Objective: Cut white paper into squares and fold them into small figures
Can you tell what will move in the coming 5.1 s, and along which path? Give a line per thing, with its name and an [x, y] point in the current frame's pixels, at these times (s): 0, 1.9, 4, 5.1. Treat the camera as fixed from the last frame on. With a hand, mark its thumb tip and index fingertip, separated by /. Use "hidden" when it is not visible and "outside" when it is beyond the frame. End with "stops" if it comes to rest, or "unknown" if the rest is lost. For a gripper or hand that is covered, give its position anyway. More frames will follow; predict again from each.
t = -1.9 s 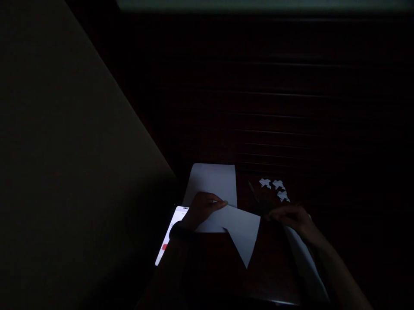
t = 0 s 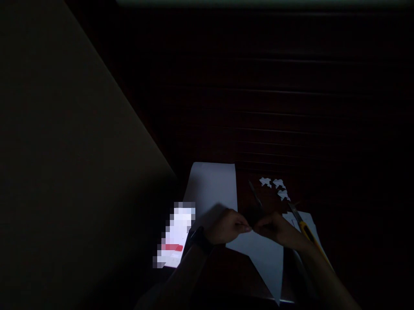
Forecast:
folded white paper sheet: [261, 254] [262, 257] outside outside
yellow utility knife: [309, 235] [309, 235] outside outside
left hand: [252, 230]/[251, 234] [241, 241]/[241, 244] outside outside
right hand: [257, 229]/[257, 238] [263, 231]/[265, 240] outside/[279, 299] outside/[282, 304]

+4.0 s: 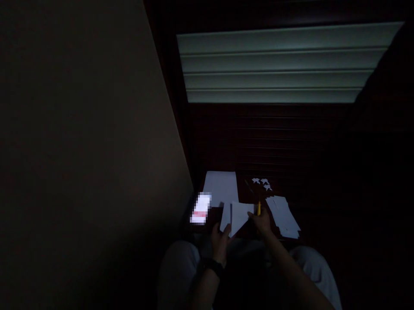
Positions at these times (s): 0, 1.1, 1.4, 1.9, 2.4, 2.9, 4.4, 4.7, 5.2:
folded white paper sheet: [237, 216] [239, 206] [243, 209] [243, 210] [242, 210] [240, 208] [247, 210] stops
yellow utility knife: [259, 209] [254, 218] [257, 220] [262, 224] [263, 225] [265, 223] [266, 227] stops
left hand: [228, 224]/[224, 221] [243, 208]/[246, 213] [247, 213]/[249, 206] [244, 207]/[243, 198] [250, 219]/[247, 219] [255, 217]/[255, 218] [253, 209]/[254, 204] [258, 218]/[258, 206] [259, 219]/[258, 207]
right hand: [249, 212]/[252, 208] [259, 222]/[256, 216] [262, 223]/[259, 216] [268, 228]/[265, 220] [270, 230]/[266, 222] [271, 228]/[268, 220] [272, 233]/[269, 225] [272, 233]/[266, 223] [274, 234]/[266, 221]

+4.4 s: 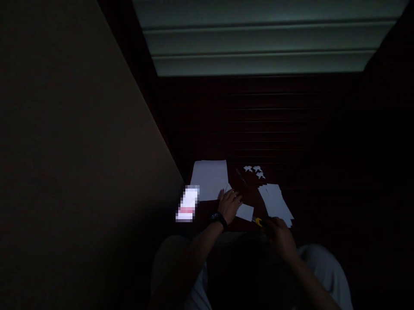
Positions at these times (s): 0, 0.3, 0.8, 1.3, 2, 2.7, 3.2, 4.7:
yellow utility knife: [259, 221] [257, 221] [256, 222] [256, 223] [255, 226] [254, 225] [252, 226] [245, 224]
left hand: [243, 204]/[245, 198] [250, 214]/[249, 200] [250, 215]/[250, 200] unknown
right hand: [265, 229]/[261, 219] [264, 229]/[259, 218] [267, 230]/[258, 216] [270, 234]/[259, 218] [270, 238]/[259, 222] [264, 232]/[257, 220] [266, 238]/[254, 223] [255, 230]/[247, 222]

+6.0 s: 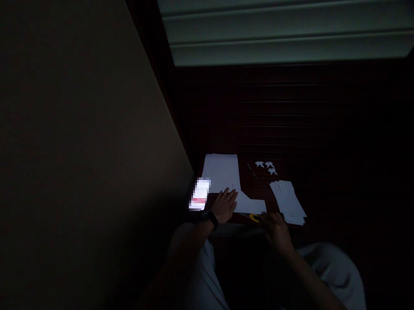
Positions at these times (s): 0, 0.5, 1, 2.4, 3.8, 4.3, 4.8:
folded white paper sheet: [243, 202] [243, 202] [244, 203] [246, 205] [245, 214] stops
yellow utility knife: [255, 219] [255, 218] [253, 217] [292, 187] [284, 196] [297, 196] [282, 188]
white paper strip: hidden hidden hidden hidden [262, 198] [283, 199] [284, 200]
left hand: [237, 204]/[240, 193] [235, 204]/[240, 195] [235, 204]/[240, 194] [249, 227]/[251, 212] [244, 226]/[245, 207] [246, 231]/[246, 214] [253, 233]/[250, 204]
right hand: [266, 224]/[258, 216] [267, 225]/[258, 216] [268, 226]/[256, 216] [291, 191]/[293, 190] [277, 200]/[278, 201] [297, 200]/[301, 201] [284, 192]/[288, 191]

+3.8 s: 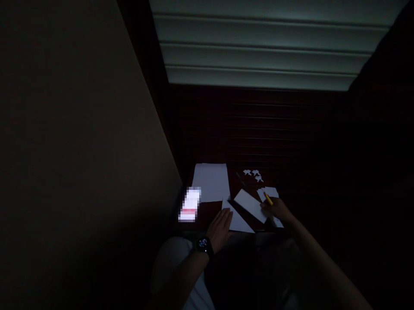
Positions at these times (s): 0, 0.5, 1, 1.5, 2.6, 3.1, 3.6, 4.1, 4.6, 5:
folded white paper sheet: [235, 220] [236, 222] [238, 222] [235, 201] [224, 173] [226, 176] [228, 171] [228, 170] [229, 170] [232, 172]
yellow utility knife: [269, 201] [280, 200] [268, 194] hidden hidden [255, 179] stops
white paper strip: [250, 205] [270, 205] stops
left hand: [235, 232]/[235, 214] [237, 237]/[236, 220] [243, 239]/[239, 210] [235, 195]/[237, 201] [219, 167]/[221, 170] [224, 169]/[226, 174] [223, 167]/[228, 167] [224, 167]/[229, 166] [227, 169]/[229, 166] [229, 172]/[230, 171]
right hand: [264, 205]/[264, 206] [281, 204]/[285, 205] [270, 197]/[273, 196] [254, 182]/[255, 182] [240, 172]/[239, 171] [231, 184]/[230, 174] [233, 179]/[234, 175] [233, 178]/[235, 175] [234, 175]/[235, 173] [240, 170]/[238, 171]

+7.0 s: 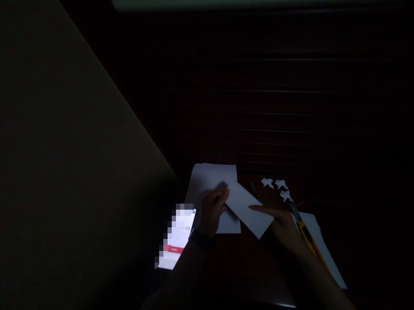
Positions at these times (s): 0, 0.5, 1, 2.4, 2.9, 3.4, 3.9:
folded white paper sheet: [249, 208] [254, 229] [253, 228] [254, 229] [255, 231] stops
right hand: [264, 216]/[255, 208] [248, 216]/[249, 204] [250, 214]/[251, 202] [260, 205]/[256, 201] stops

